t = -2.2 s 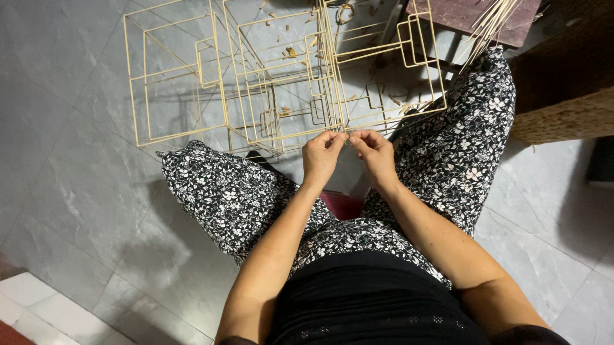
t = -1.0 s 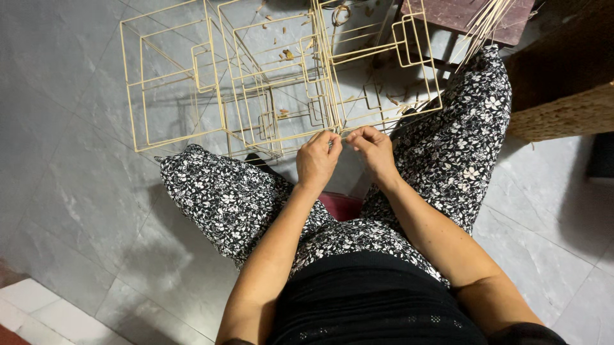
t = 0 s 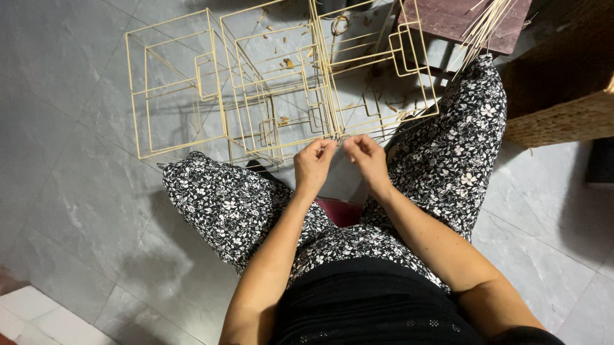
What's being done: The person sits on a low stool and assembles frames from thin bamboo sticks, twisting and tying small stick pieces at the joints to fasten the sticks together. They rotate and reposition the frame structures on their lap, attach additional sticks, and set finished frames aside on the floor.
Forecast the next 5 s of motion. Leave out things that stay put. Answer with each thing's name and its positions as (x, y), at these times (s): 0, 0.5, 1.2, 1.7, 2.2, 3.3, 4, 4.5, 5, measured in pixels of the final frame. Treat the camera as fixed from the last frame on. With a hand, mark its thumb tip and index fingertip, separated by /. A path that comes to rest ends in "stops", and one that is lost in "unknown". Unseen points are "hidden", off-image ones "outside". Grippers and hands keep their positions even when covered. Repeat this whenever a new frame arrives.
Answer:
box-shaped stick frame: (182, 93) (182, 93) (182, 93) (182, 93) (182, 93) (182, 93) (182, 93) (182, 93) (175, 80)
thin wire tie: (340, 143) (339, 139) (334, 132) (339, 131) (314, 159) hidden (302, 165) (226, 130) hidden
left hand: (333, 144)/(332, 144) (324, 140)/(329, 143) (326, 139)/(331, 134) (325, 140)/(330, 138) (299, 151)/(314, 155) (292, 158)/(301, 174) (283, 148)/(298, 146) (228, 150)/(249, 148) (197, 117)/(209, 121)
right hand: (346, 142)/(345, 144) (358, 132)/(350, 137) (338, 135)/(337, 120) (349, 116)/(351, 117) (322, 156)/(325, 151) (310, 187)/(303, 169) (307, 167)/(301, 160) (242, 121)/(235, 115) (305, 107)/(301, 103)

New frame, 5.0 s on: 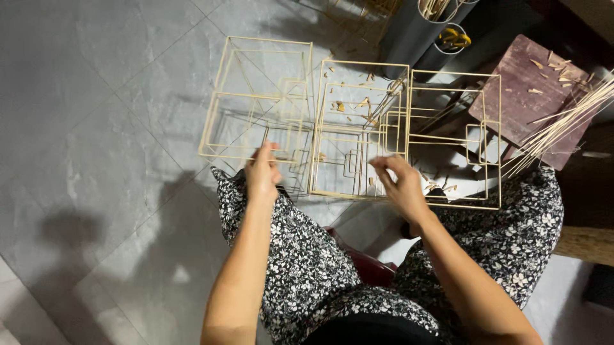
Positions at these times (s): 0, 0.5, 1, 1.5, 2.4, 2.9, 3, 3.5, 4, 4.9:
box-shaped stick frame: (261, 105) (265, 49) outside outside (441, 8) stops
box-shaped stick frame: (359, 132) (363, 128) (358, 126) (358, 126) (316, 137) (325, 135) (329, 135) (338, 142) (345, 162) (352, 174)
box-shaped stick frame: (451, 139) (453, 134) (446, 128) (450, 124) (452, 136) (449, 137) (450, 138) (442, 150) (447, 171) (480, 179)
left hand: (265, 142)/(273, 149) (221, 74)/(239, 86) (257, 7)/(272, 24) (307, 11)/(317, 31) (287, 121)/(280, 133) (296, 122)/(291, 130) (299, 123)/(294, 130) (308, 129)/(302, 132) (318, 142)/(310, 148) (266, 108)/(269, 127)
right hand: (378, 169)/(375, 164) (401, 181)/(394, 173) (395, 185)/(390, 171) (397, 183)/(393, 170) (404, 170)/(411, 155) (396, 168)/(405, 155) (399, 162)/(408, 147) (376, 132)/(396, 122) (394, 158)/(400, 163) (415, 216)/(419, 208)

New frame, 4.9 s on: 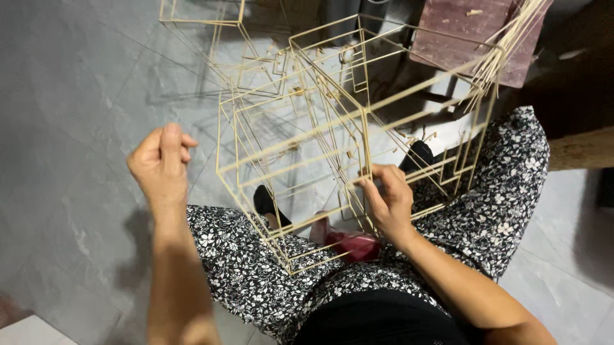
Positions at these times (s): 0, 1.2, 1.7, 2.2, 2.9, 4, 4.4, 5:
box-shaped stick frame: (293, 158) (305, 149) (294, 157) (287, 182) (266, 140) (281, 149) (277, 141) (244, 144)
box-shaped stick frame: (413, 125) (521, 86) (477, 89) (508, 137) (513, 102) (406, 143) (411, 143) (411, 137)
left hand: (174, 125)/(190, 141) (408, 130)/(393, 119) (365, 124)/(362, 103) (401, 194)/(396, 168) (379, 201)/(373, 181) (348, 190)/(319, 194) (316, 180)/(308, 179) (261, 167)/(260, 165)
right hand: (363, 180)/(365, 171) (417, 266)/(415, 220) (392, 290)/(393, 238) outside (408, 52)/outside (324, 227)/(317, 219) (343, 207)/(335, 198) (353, 201)/(347, 194)

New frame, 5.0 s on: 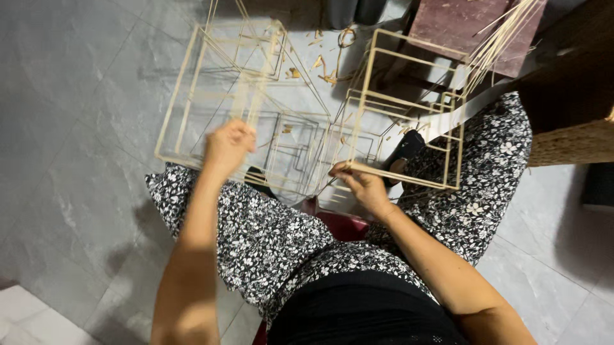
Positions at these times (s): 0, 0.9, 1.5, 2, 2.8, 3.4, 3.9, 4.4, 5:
box-shaped stick frame: (235, 110) (123, 117) (105, 71) outside outside outside stops
box-shaped stick frame: (401, 115) (401, 112) (381, 102) (373, 101) (375, 121) (377, 117) (370, 128) (340, 123) (337, 127)
left hand: (252, 137)/(251, 135) (135, 117)/(138, 119) (106, 88)/(105, 91) outside outside (326, 135)/(333, 133) (318, 127)/(327, 126) (290, 127)/(301, 120) (279, 127)/(289, 120)
right hand: (341, 177)/(336, 169) (341, 173)/(337, 169) (329, 174)/(326, 171) (314, 166)/(313, 169) (310, 184)/(306, 187) (316, 190)/(307, 179) (387, 175)/(377, 171) (394, 129)/(381, 128) (404, 127)/(394, 125)

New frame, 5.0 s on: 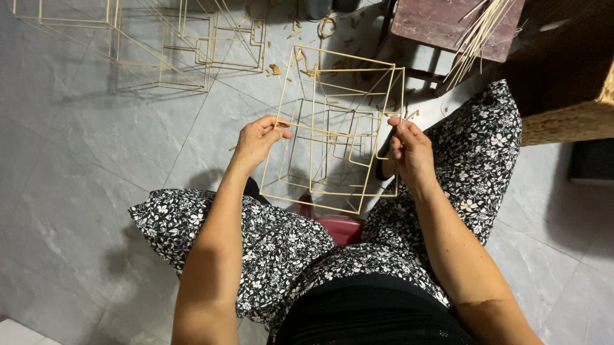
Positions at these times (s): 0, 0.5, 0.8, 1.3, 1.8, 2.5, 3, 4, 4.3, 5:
box-shaped stick frame: (336, 129) (337, 137) (361, 168) (383, 148) (421, 164) (430, 177) (423, 174) (417, 173) (421, 175) (424, 178)
left hand: (278, 134)/(288, 126) (288, 153)/(299, 138) (315, 210)/(328, 194) (458, 340)/(471, 303) (357, 285)/(375, 291) (407, 151)/(414, 137) (426, 198)/(421, 180) (375, 151)/(377, 146) (397, 211)/(394, 202) (385, 165)/(386, 164)
right hand: (401, 124)/(391, 122) (399, 129)/(385, 126) (434, 149)/(419, 154) (509, 195)/(475, 201) (493, 222)/(459, 221) (472, 228)/(439, 228) (462, 235)/(435, 234) (460, 241)/(432, 238) stops

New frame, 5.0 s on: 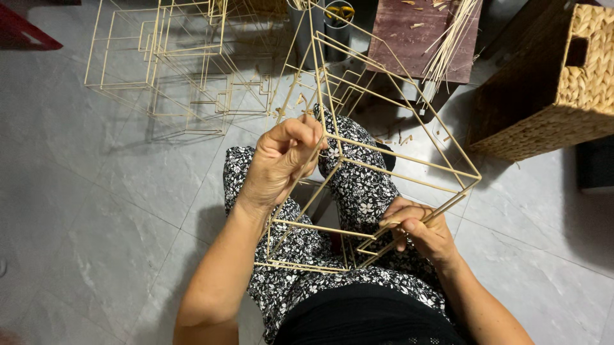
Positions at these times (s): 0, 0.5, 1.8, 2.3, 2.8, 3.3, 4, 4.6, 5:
box-shaped stick frame: (359, 163) (363, 162) (336, 159) (341, 158) (337, 159) (339, 159) stops
left hand: (307, 142)/(311, 143) (325, 144)/(325, 139) (323, 151)/(326, 150) (329, 128)/(331, 126) (326, 126)/(326, 124) (334, 137)/(332, 132) (336, 130)/(334, 132) (343, 125)/(338, 124) (342, 143)/(343, 128)
right hand: (410, 222)/(389, 224) (414, 222)/(389, 223) (383, 137)/(363, 131) (365, 130)/(346, 126) (351, 129)/(345, 133) (360, 128)/(354, 131) (355, 143)/(352, 142) (358, 131)/(354, 134) (366, 139)/(364, 141)

